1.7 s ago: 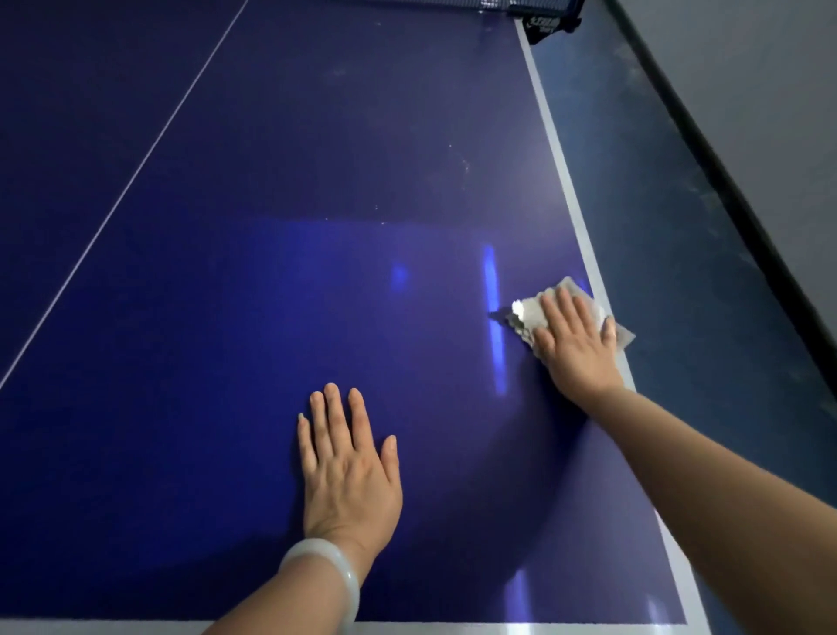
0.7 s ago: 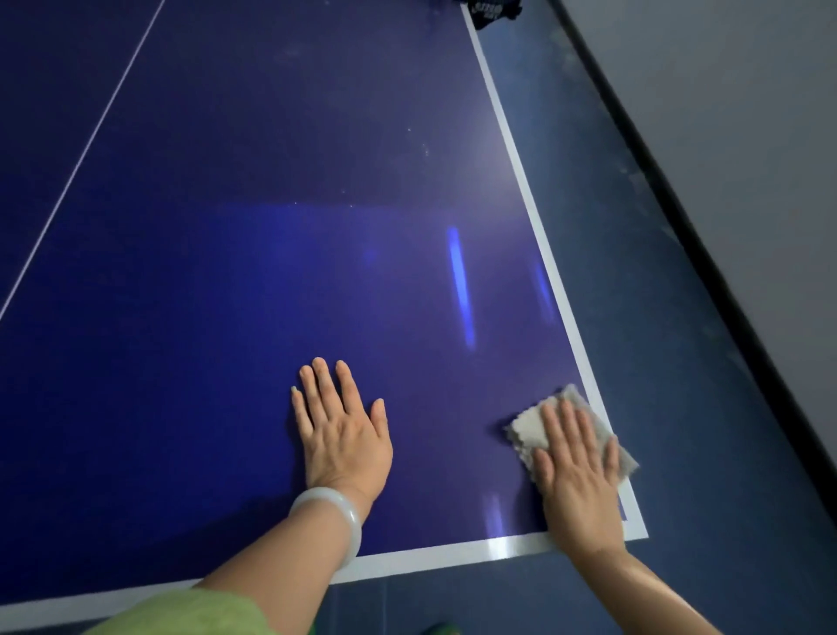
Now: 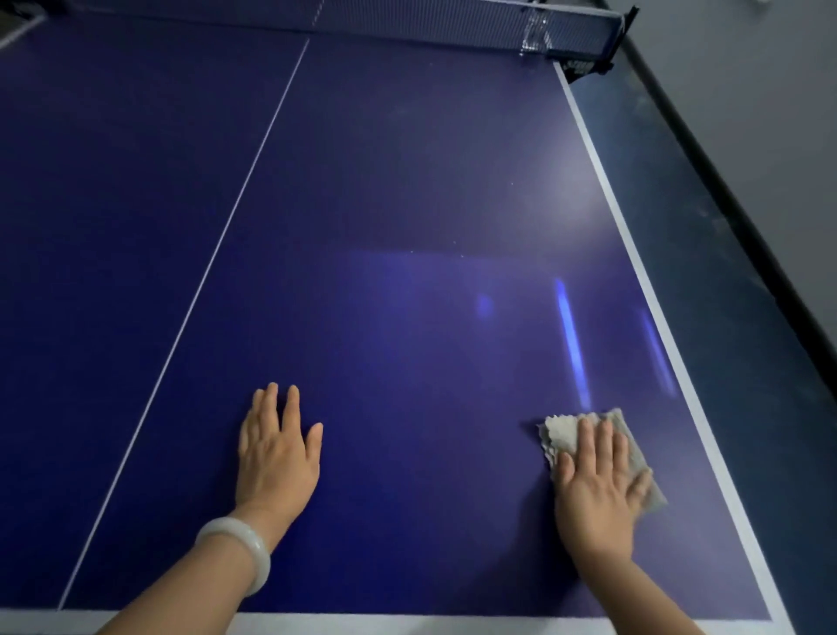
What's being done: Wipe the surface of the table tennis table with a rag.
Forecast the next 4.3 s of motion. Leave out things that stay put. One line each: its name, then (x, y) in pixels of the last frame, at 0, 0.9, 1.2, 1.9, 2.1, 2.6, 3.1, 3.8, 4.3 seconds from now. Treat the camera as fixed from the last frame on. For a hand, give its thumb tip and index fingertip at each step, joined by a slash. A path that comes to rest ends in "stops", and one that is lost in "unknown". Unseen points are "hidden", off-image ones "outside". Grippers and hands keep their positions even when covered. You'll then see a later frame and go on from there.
grey rag with scalloped edges: (598, 461) (393, 360) (351, 342) (450, 298) (346, 347) (577, 457) (686, 514) (644, 403) (612, 285)
left hand: (315, 425)/(288, 390) (309, 425)/(291, 399) (232, 389)/(196, 373) (234, 389)/(202, 373) (233, 389)/(201, 375) (468, 489)/(433, 442) (573, 498)/(493, 456) (566, 456)/(500, 453) (601, 322)/(559, 358)
right hand: (570, 454)/(591, 421) (375, 374)/(377, 336) (325, 355)/(337, 323) (425, 296)/(446, 277) (326, 365)/(330, 328) (554, 468)/(556, 426) (668, 533)/(648, 477) (641, 439)/(617, 392) (617, 294)/(585, 284)

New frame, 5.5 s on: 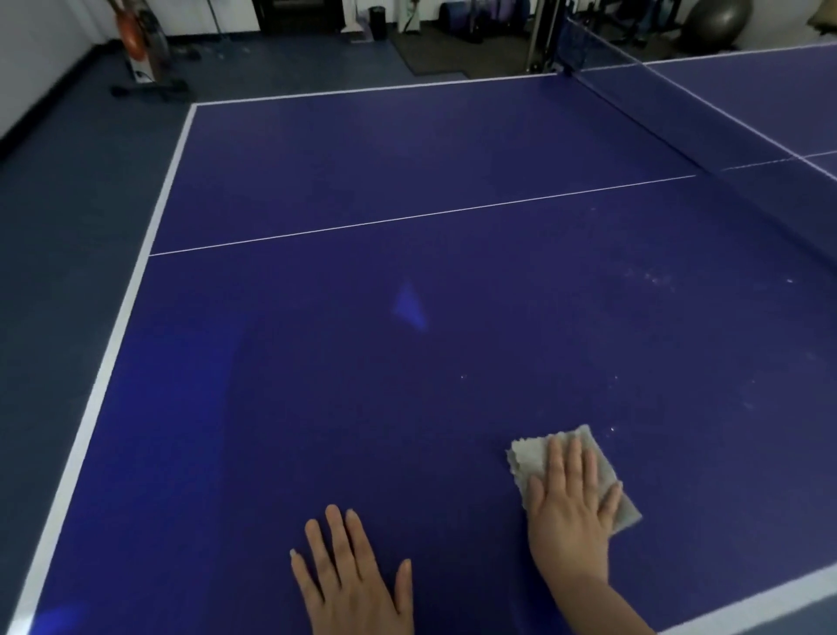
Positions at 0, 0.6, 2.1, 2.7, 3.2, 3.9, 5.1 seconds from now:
grey rag with scalloped edges: (572, 481) (548, 482) (590, 477) (760, 504) (796, 517) (745, 509) (619, 401)
left hand: (403, 542)/(346, 520) (468, 516)/(422, 488) (467, 518)/(421, 491) (524, 502)/(473, 474) stops
right hand: (539, 478)/(556, 440) (529, 497)/(522, 457) (574, 496)/(558, 453) (732, 498)/(728, 459) (767, 526)/(751, 479) (718, 516)/(711, 472) (600, 407)/(596, 376)

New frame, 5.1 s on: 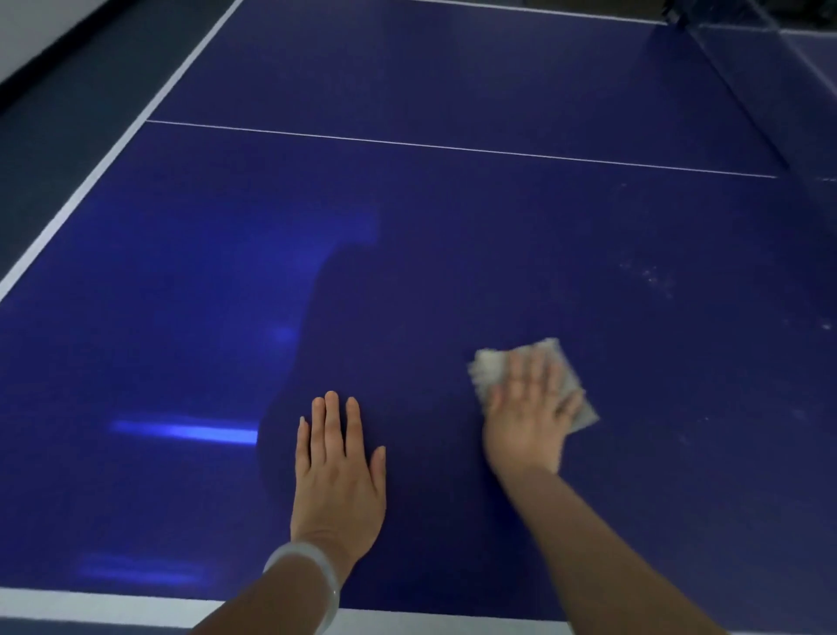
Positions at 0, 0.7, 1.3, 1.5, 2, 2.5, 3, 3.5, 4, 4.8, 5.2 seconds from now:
grey rag with scalloped edges: (532, 388) (545, 513) (662, 562) (785, 584) (747, 535) (715, 513) outside (836, 434) (716, 354) (737, 479) (831, 533)
left hand: (375, 447)/(345, 409) (454, 449)/(443, 409) (516, 474)/(477, 427) (515, 476)/(476, 428) (512, 475)/(476, 428) (606, 471)/(566, 419) (603, 467)/(565, 418) stops
right hand: (507, 386)/(522, 356) (519, 533)/(517, 477) (630, 578)/(627, 521) (751, 558)/(780, 530) (717, 528)/(726, 489) (692, 514)/(686, 475) (813, 446)/(833, 420) (808, 419)/(826, 392) (696, 360)/(698, 323) (712, 482)/(714, 439) (801, 515)/(812, 479)

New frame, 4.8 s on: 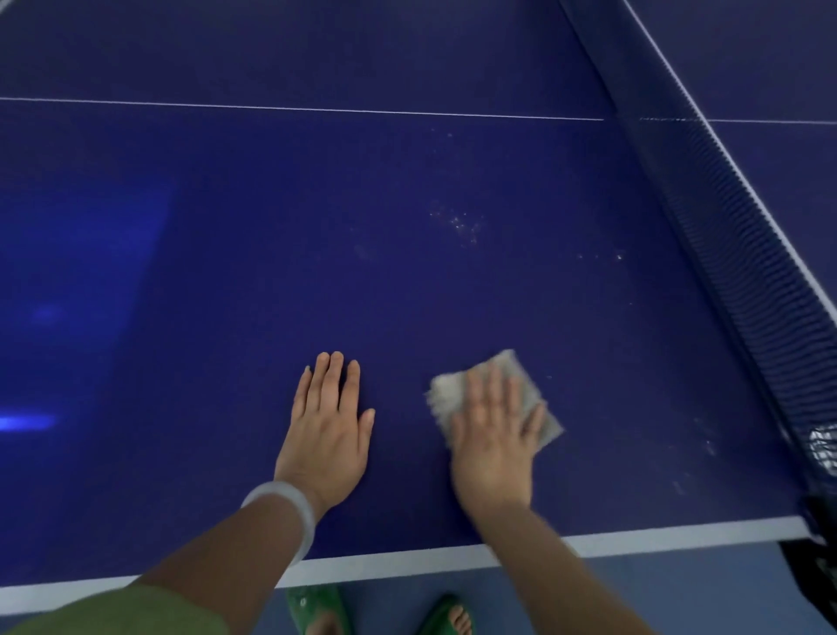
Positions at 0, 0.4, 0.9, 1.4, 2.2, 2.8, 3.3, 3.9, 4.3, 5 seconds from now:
grey rag with scalloped edges: (494, 406) (575, 444) (622, 476) (726, 479) (694, 411) (752, 432) (759, 474) (673, 467) (653, 375) (639, 374)
left hand: (365, 407)/(347, 370) (366, 406)/(348, 367) (383, 407)/(362, 378) (505, 418)/(456, 379) (504, 421)/(453, 381) (502, 421)/(454, 381) (503, 419)/(455, 380) (503, 412)/(457, 376) (500, 413)/(456, 379) (445, 328)/(409, 308)
right hand: (469, 411)/(483, 371) (548, 431)/(569, 397) (592, 485)/(598, 444) (688, 472)/(711, 438) (669, 414)/(676, 374) (726, 427)/(735, 394) (742, 464)/(765, 441) (641, 457)/(668, 430) (626, 370)/(642, 343) (614, 358)/(640, 343)

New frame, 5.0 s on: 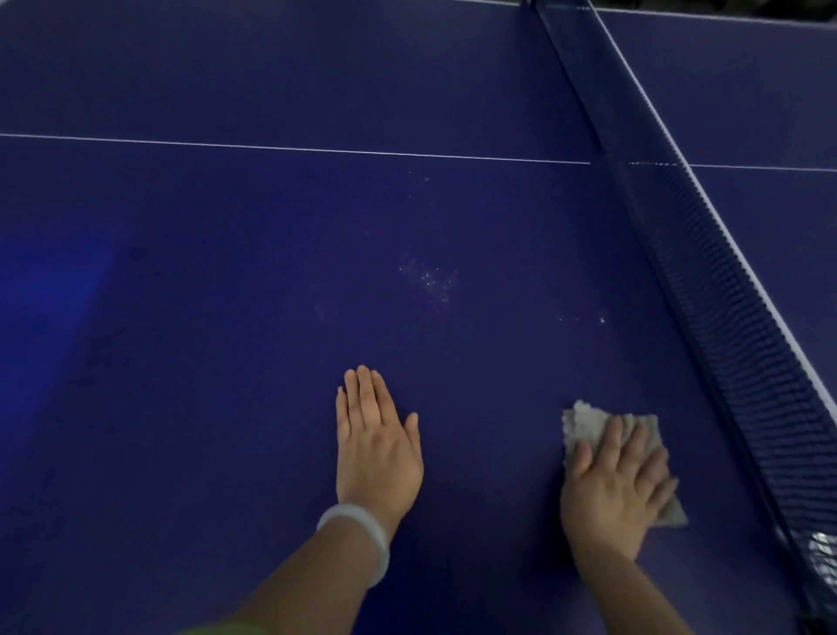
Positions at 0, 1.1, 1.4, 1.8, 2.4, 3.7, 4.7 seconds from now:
grey rag with scalloped edges: (620, 463) (659, 446) (670, 433) (677, 384) (619, 382) (686, 366) (593, 305)
left hand: (404, 408)/(367, 380) (405, 418)/(368, 388) (450, 372)/(413, 345) (463, 362)/(411, 345) (463, 363)/(411, 344) (457, 366)/(409, 348) (463, 360)/(411, 343)
right hand: (591, 446)/(622, 423) (632, 430)/(658, 405) (645, 425)/(666, 397) (649, 361)/(685, 348) (588, 366)/(614, 347) (659, 362)/(675, 335) (575, 310)/(575, 277)

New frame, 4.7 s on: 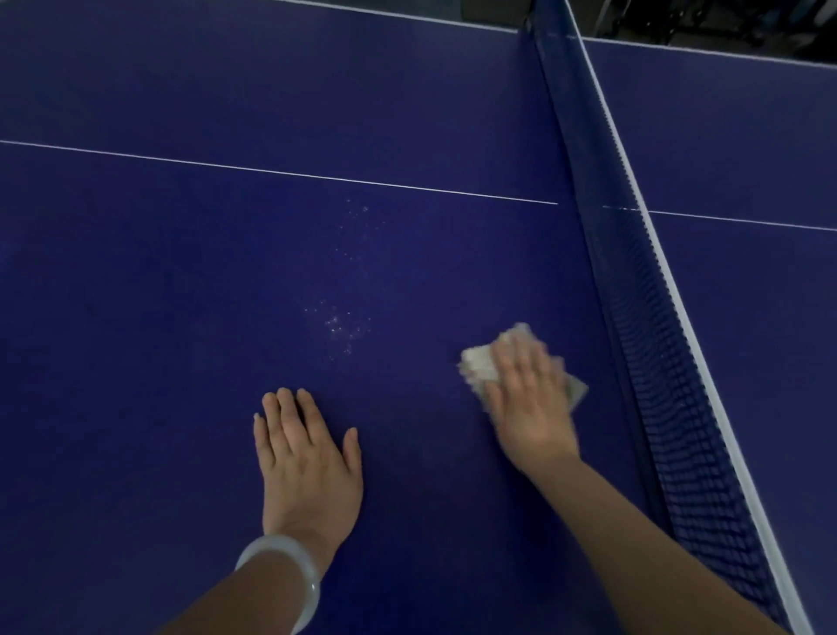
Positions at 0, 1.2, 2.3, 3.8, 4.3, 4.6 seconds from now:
grey rag with scalloped edges: (521, 374) (557, 283) (553, 261) (425, 405) (452, 359) (411, 320)
left hand: (345, 431)/(293, 402) (437, 364)/(419, 323) (434, 364)/(417, 327) (237, 396)/(209, 361) stops
right hand: (496, 380)/(506, 338) (531, 273)/(557, 253) (529, 252)/(547, 232) (393, 406)/(421, 366) (422, 351)/(449, 323) (385, 326)/(401, 291)

